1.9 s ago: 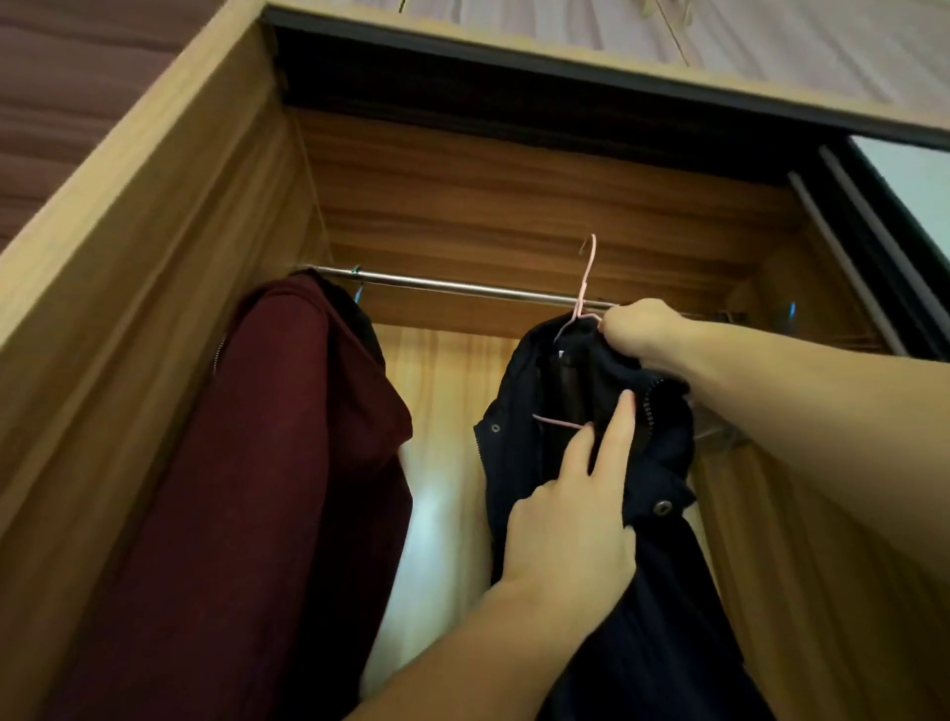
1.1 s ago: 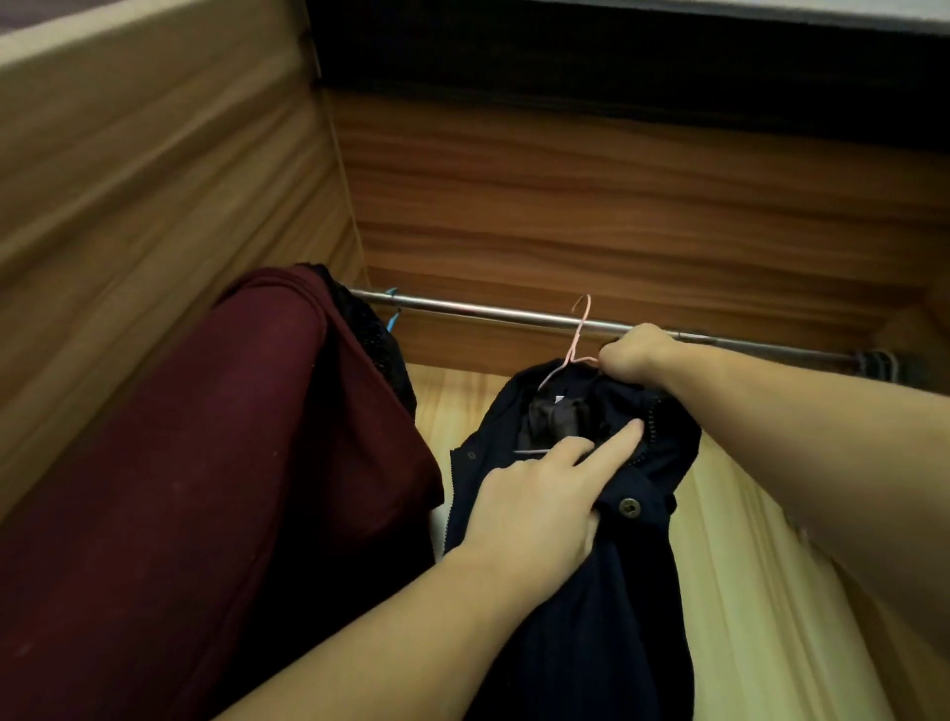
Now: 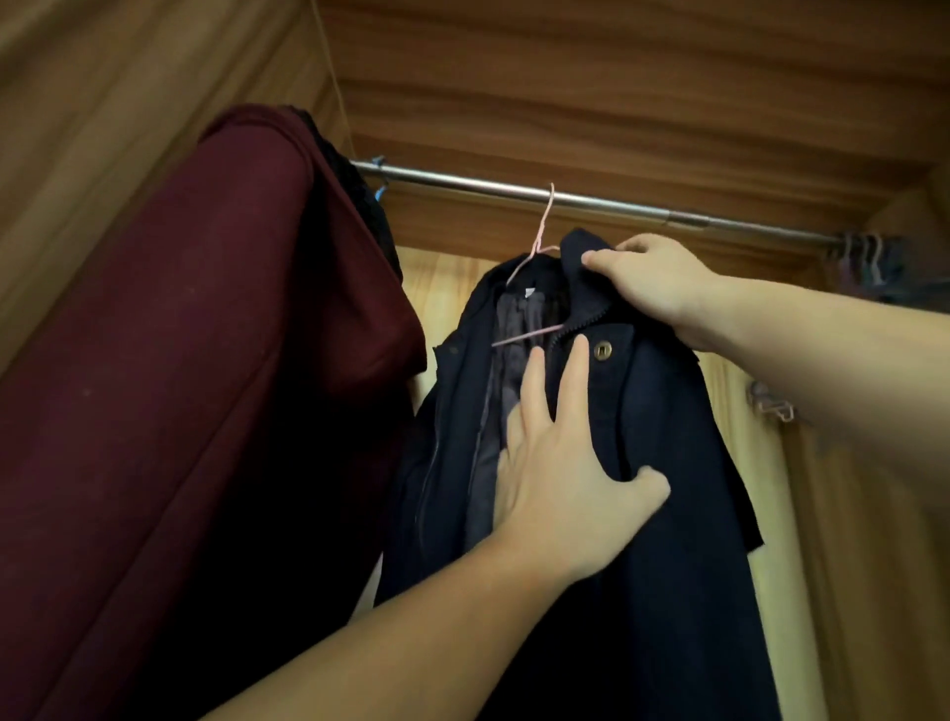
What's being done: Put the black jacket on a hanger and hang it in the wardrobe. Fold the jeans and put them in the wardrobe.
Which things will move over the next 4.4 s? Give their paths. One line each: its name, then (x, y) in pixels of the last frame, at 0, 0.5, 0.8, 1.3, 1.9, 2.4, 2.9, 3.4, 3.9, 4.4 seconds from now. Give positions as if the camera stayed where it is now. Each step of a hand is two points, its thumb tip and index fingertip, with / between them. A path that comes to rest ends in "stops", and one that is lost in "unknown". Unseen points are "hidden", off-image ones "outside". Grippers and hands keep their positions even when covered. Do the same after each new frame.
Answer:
black jacket: (609, 572) (504, 711) outside outside hidden hidden hidden hidden hidden hidden
left hand: (659, 471)/(590, 328) (600, 627)/(520, 454) outside/(519, 647) unknown
right hand: (580, 252)/(594, 264) (596, 465)/(647, 435) outside/(780, 695) unknown

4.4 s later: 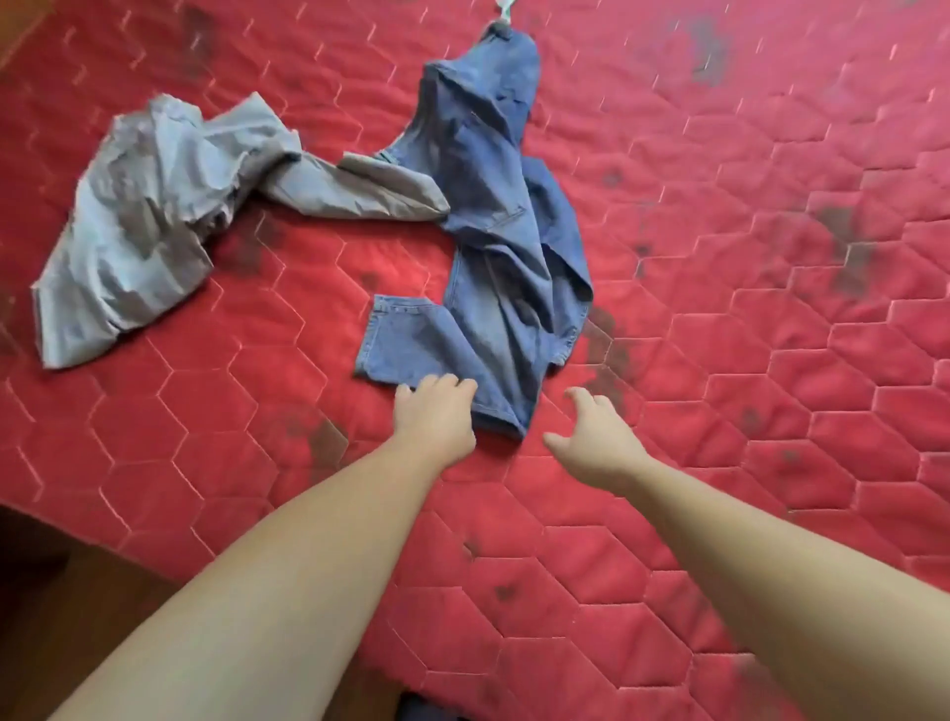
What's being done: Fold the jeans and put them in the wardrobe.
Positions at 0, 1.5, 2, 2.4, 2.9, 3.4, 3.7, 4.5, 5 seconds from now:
blue jeans: (493, 245) (614, 402) (634, 472) (634, 483) (581, 533) (585, 548) (598, 547) outside (656, 369)
left hand: (460, 422)/(470, 383) (737, 553)/(718, 559) (619, 416)/(585, 439) (616, 457)/(626, 450) (561, 496)/(572, 428) (575, 477)/(575, 452) (523, 480)/(532, 488) unknown
right hand: (545, 433)/(564, 398) (681, 465)/(703, 427) (685, 564)/(668, 575) (681, 590)/(696, 587) (664, 477)/(673, 461) (706, 529)/(732, 501) (762, 589)/(781, 585) unknown

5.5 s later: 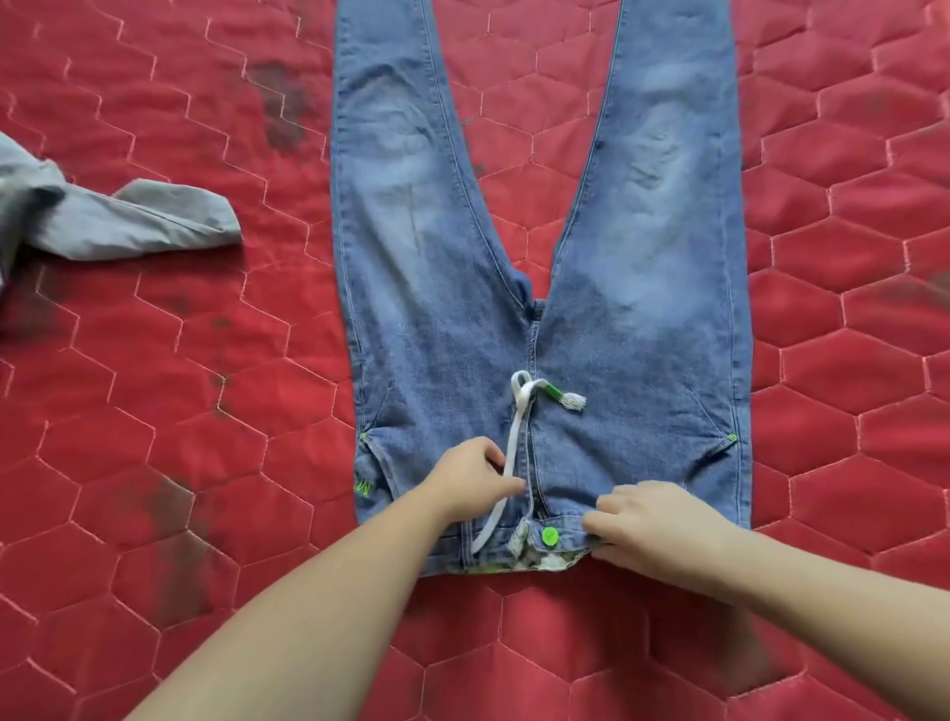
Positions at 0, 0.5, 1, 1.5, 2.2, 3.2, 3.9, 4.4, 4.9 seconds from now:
blue jeans: (537, 342) (545, 335) (543, 336) (544, 341) (547, 357) (547, 348) (568, 400) (543, 294) (541, 295)
left hand: (522, 483)/(505, 471) (491, 387)/(495, 383) (505, 427)/(490, 405) (498, 445)/(491, 433) (504, 452)/(487, 433) (504, 539)/(544, 502) (480, 401)/(494, 394) (463, 432)/(481, 339) (435, 355)/(471, 319)
right hand: (603, 558)/(614, 540) (626, 596)/(632, 594) (623, 558)/(616, 563) (613, 547)/(606, 546) (653, 416)/(647, 428) (643, 547)/(626, 532) (669, 387)/(681, 390) (586, 432)/(567, 340) (657, 403)/(630, 340)

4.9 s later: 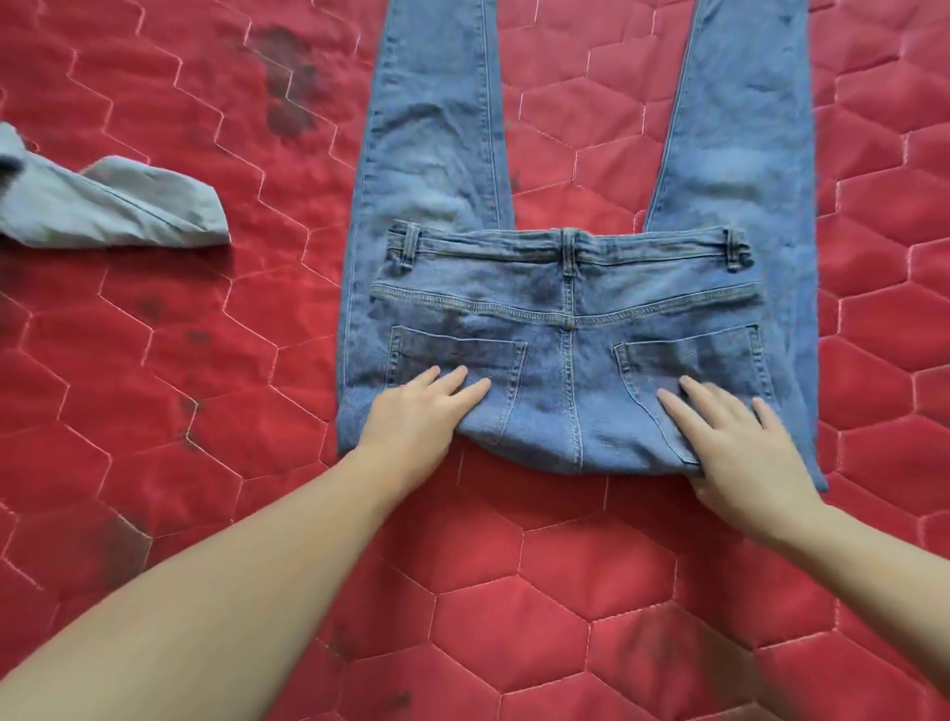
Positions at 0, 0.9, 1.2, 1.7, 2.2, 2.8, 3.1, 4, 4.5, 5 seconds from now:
blue jeans: (573, 342) (608, 492) (579, 377) (578, 367) (581, 493) (574, 419) (574, 417) (510, 352) (415, 393) (408, 403)
left hand: (445, 402)/(490, 362) (395, 426)/(405, 423) (490, 486)/(492, 407) (437, 464)/(486, 416) (381, 483)/(404, 470) (467, 432)/(451, 375) (516, 433)/(505, 372) (444, 330)/(533, 353) (342, 413)/(355, 398) (331, 400)/(312, 401)
right hand: (694, 480)/(668, 403) (754, 435)/(760, 434) (641, 494)/(632, 403) (691, 475)/(647, 443) (756, 535)/(729, 526) (670, 431)/(683, 385) (707, 441)/(731, 399) (521, 426)/(549, 351) (414, 468)/(436, 407) (462, 411)/(512, 360)

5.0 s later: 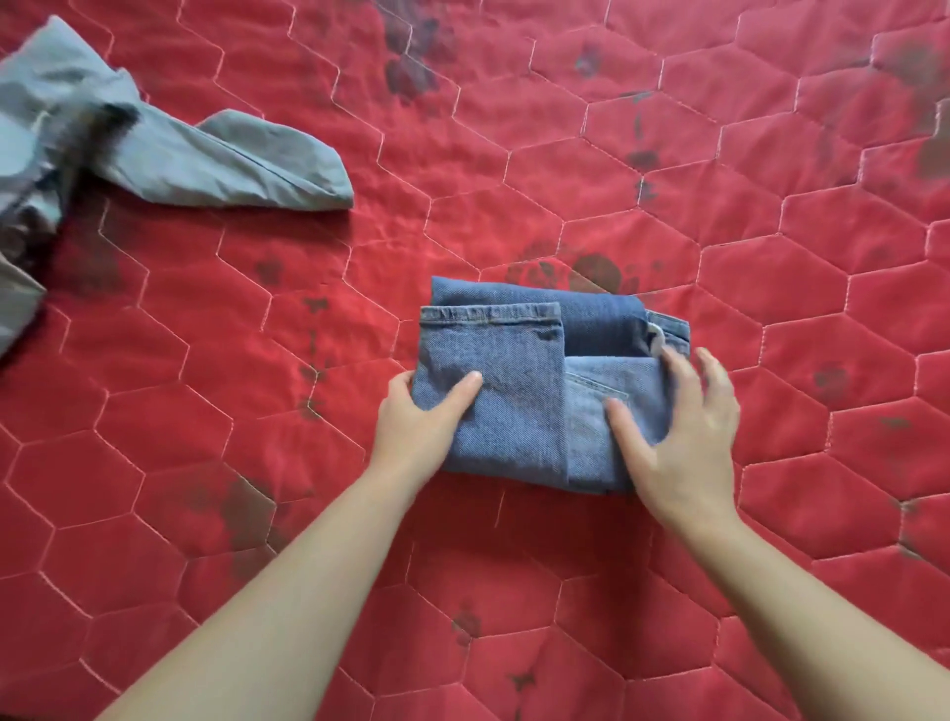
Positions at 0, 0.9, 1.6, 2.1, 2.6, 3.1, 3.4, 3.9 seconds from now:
blue jeans: (549, 387) (563, 512) hidden hidden hidden hidden hidden hidden
left hand: (478, 379)/(435, 377) (499, 534)/(500, 534) unknown
right hand: (611, 398)/(661, 349) (637, 515)/(623, 488) unknown

